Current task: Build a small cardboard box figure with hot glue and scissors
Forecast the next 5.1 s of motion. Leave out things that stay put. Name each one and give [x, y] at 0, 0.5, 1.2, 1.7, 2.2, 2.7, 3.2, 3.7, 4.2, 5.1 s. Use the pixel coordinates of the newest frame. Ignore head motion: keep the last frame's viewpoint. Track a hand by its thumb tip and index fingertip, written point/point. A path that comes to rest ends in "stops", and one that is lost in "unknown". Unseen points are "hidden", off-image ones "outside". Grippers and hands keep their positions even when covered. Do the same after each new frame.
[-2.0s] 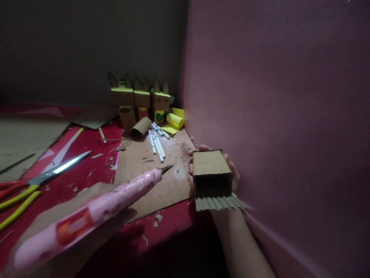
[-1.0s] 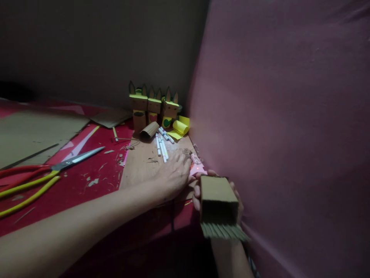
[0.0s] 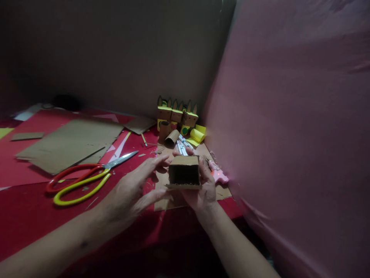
small cardboard box with flap: [184, 172] [173, 170] [175, 176] [175, 177] [178, 176] stops
left hand: [168, 186]/[170, 156] [158, 179]/[162, 154] [166, 184]/[170, 169] [165, 183]/[171, 172] [168, 182]/[172, 175] [167, 183]/[172, 175] [170, 182]/[174, 177] stops
right hand: [199, 154]/[189, 148] [191, 157]/[180, 152] [181, 168]/[180, 157] [176, 177]/[173, 165] [176, 180]/[173, 167] [175, 180]/[171, 168] [174, 181]/[172, 168] [181, 183]/[175, 173] [184, 184]/[182, 183] [183, 190]/[178, 185]

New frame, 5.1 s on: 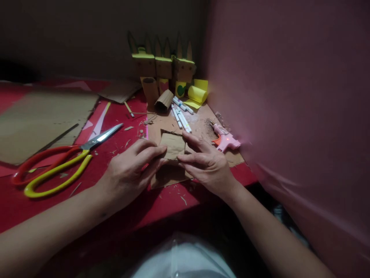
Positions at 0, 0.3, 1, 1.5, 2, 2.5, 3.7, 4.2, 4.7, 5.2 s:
left hand: [163, 158]/[166, 151] [161, 158]/[167, 152] [163, 158]/[165, 151] [171, 162]/[163, 156] [170, 160]/[162, 159] [160, 160]/[164, 156] [160, 160]/[165, 154] [158, 159]/[165, 157] [155, 160]/[165, 158] [156, 158]/[168, 155]
right hand: [181, 163]/[173, 159] [186, 164]/[174, 159] [178, 165]/[174, 161] [181, 164]/[174, 162] [180, 161]/[176, 165] [181, 166]/[174, 166] [173, 163]/[170, 131] [176, 162]/[163, 145] [179, 161]/[163, 148] [180, 161]/[164, 148]

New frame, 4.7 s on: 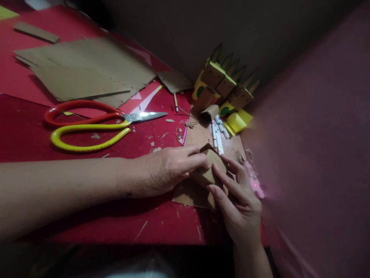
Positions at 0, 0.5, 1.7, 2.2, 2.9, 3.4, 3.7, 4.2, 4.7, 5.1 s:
left hand: [192, 170]/[203, 173] [196, 170]/[207, 172] [201, 171]/[204, 176] [184, 165]/[215, 168] [198, 170]/[209, 168] [199, 171]/[207, 167] [200, 171]/[208, 167] [199, 176]/[209, 167] [196, 174]/[210, 167] [190, 177]/[209, 129]
right hand: [213, 184]/[215, 166] [214, 184]/[215, 166] [214, 185]/[214, 166] [213, 184]/[213, 167] [211, 186]/[221, 160] [213, 189]/[222, 175] [212, 189]/[219, 177] [210, 190]/[223, 167] [212, 189]/[227, 159] [209, 192]/[229, 155]

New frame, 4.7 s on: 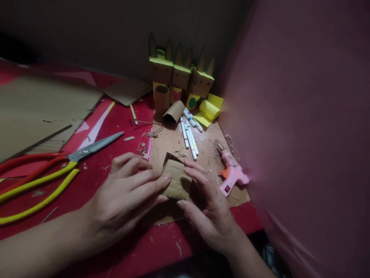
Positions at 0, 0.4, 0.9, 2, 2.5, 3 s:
small cardboard box with flap: [176, 178] [174, 182] [172, 189] [181, 203] [181, 201] [199, 192]
left hand: [161, 193]/[171, 182] [155, 199]/[156, 144] [155, 196]/[157, 158] [153, 218]/[164, 187] [149, 202]/[157, 186] [142, 219]/[159, 223]
right hand: [182, 202]/[181, 171] [182, 204]/[190, 161] [161, 220]/[190, 159] [193, 223]/[193, 165] [199, 216]/[192, 170] [233, 185]/[205, 158]

